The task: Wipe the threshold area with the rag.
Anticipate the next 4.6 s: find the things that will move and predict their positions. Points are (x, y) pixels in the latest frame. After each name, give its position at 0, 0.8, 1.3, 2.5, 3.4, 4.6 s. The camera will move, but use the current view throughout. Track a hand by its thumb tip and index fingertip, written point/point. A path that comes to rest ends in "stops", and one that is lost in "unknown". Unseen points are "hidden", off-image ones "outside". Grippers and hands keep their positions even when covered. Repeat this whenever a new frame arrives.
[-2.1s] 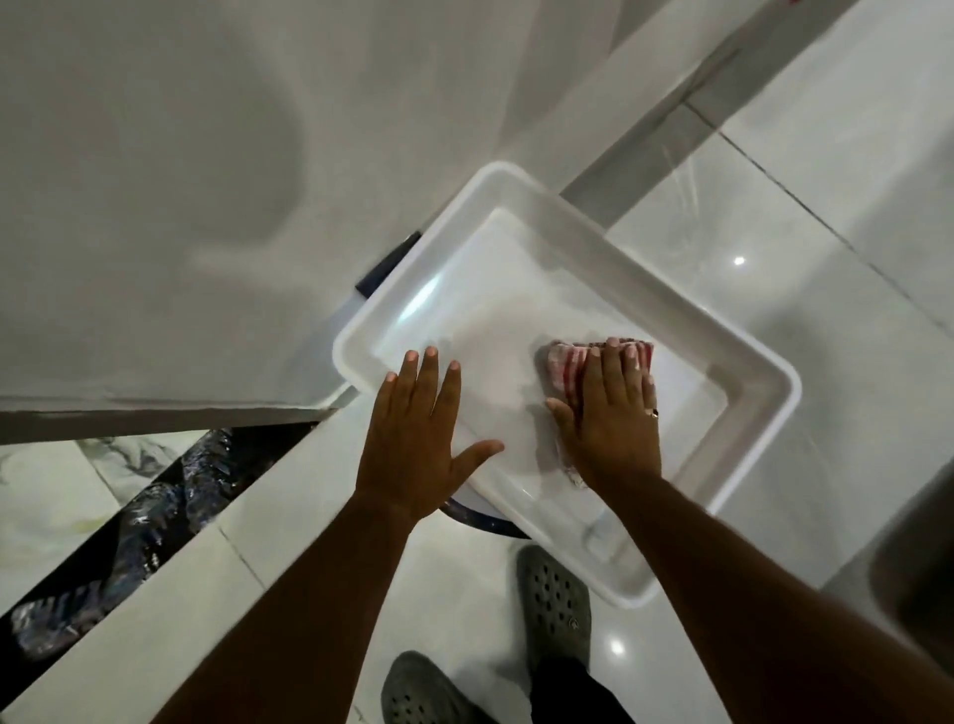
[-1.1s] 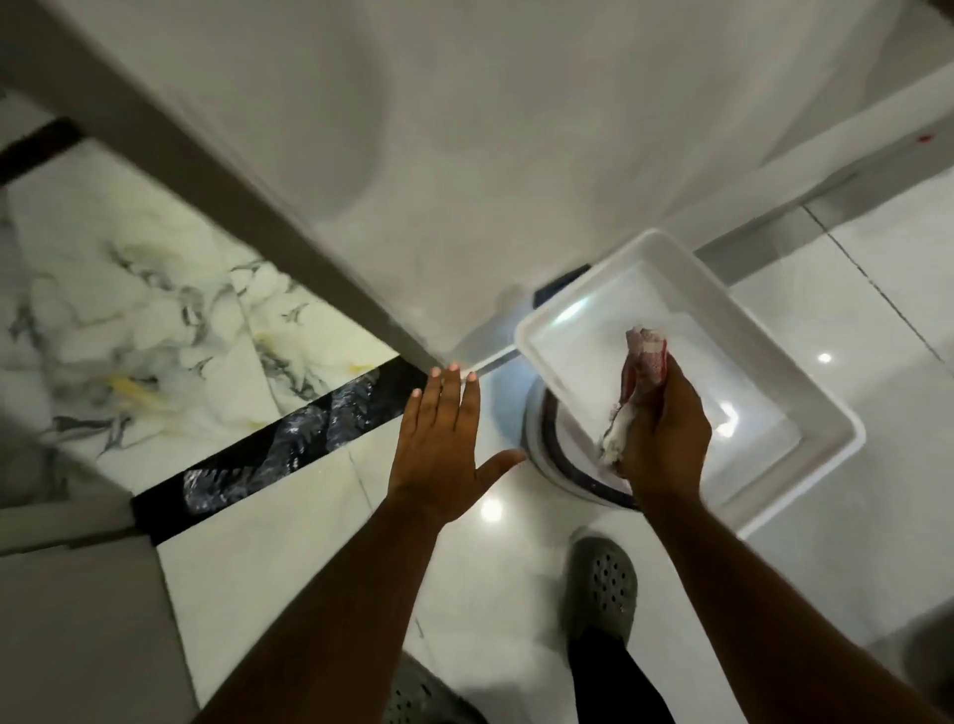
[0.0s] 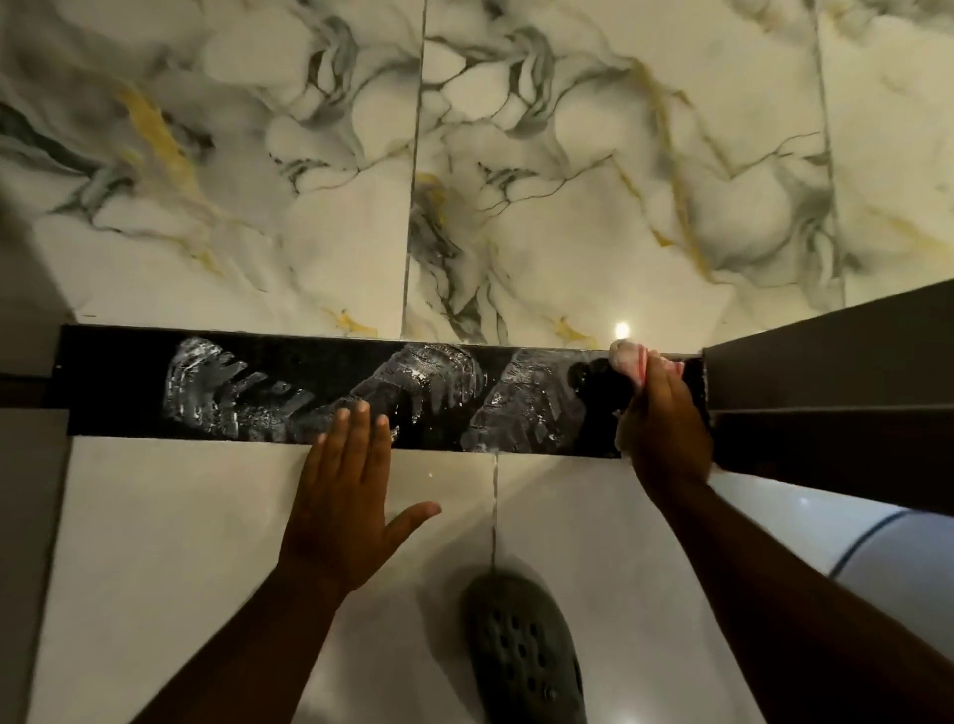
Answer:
red and white checked rag: (638, 388) (607, 417) (535, 431) (566, 398) (495, 427) (376, 407)
left hand: (438, 501)/(378, 420) (409, 504)/(316, 464) (373, 499)/(277, 474) (370, 497)/(269, 460) (334, 494)/(230, 472) (333, 514)/(203, 460)
right hand: (632, 401)/(650, 360) (565, 454)/(566, 429) (494, 439)/(514, 398) (525, 374)/(571, 348) (457, 456)/(464, 399) (335, 427)/(354, 372)

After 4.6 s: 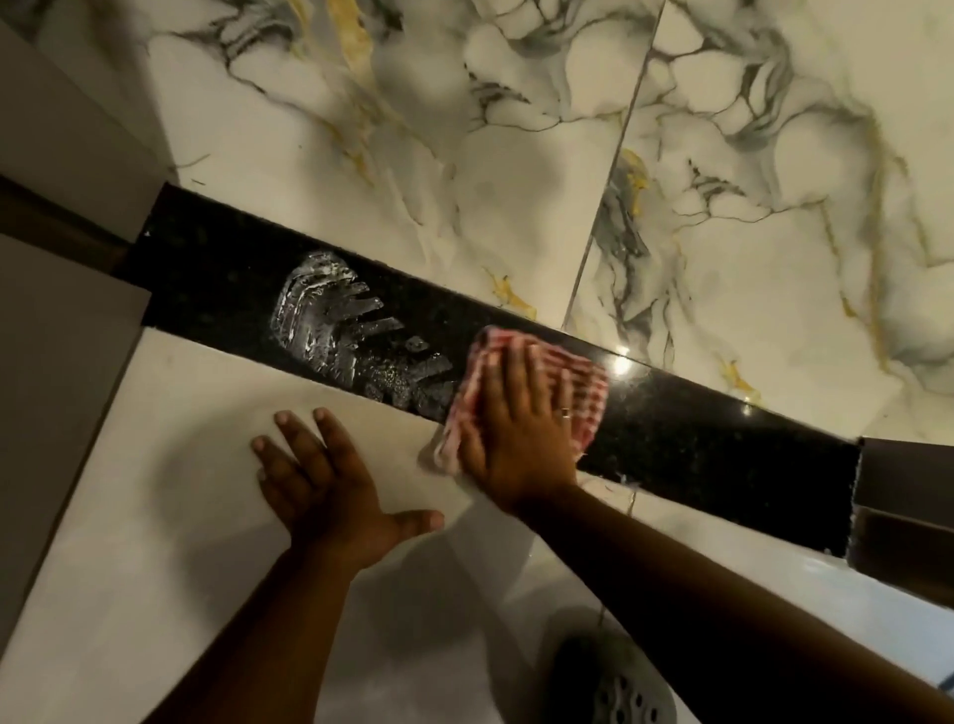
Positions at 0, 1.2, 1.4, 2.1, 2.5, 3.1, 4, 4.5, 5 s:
red and white checked rag: (525, 403) (492, 370) (440, 422) (451, 316) (416, 326) (351, 282) (267, 266) (309, 263) (332, 273)
left hand: (453, 516)/(308, 408) (310, 461)/(189, 426) (307, 462)/(187, 424) (314, 463)/(192, 423) (316, 466)/(194, 425) stops
right hand: (468, 411)/(496, 353) (429, 369)/(473, 318) (409, 479)/(390, 405) (401, 345)/(419, 278) (397, 388)/(365, 315) (326, 330)/(304, 266) (195, 301)/(216, 225) (232, 270)/(279, 210) (258, 298)/(290, 229)

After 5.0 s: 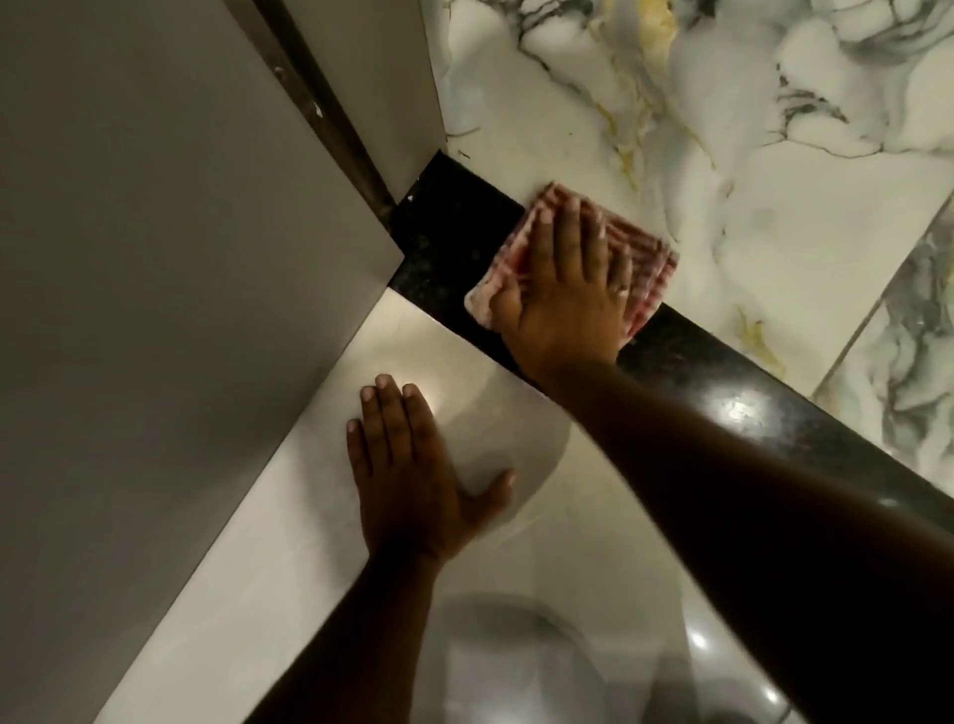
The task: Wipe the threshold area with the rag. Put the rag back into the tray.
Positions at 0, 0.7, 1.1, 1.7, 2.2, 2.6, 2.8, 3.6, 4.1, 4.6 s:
red and white checked rag: (574, 272) (769, 498) (912, 542) outside (939, 616) (940, 617) outside outside hidden hidden
left hand: (506, 466)/(404, 390) (508, 467)/(415, 398) (659, 516)/(553, 467) (744, 561)/(658, 469) (931, 654)/(889, 551) (882, 691)/(799, 539) (835, 679)/(788, 542) outside unknown
right hand: (499, 282)/(541, 216) (721, 536)/(719, 457) (842, 518)/(898, 477) (943, 595)/outside outside outside outside outside unknown

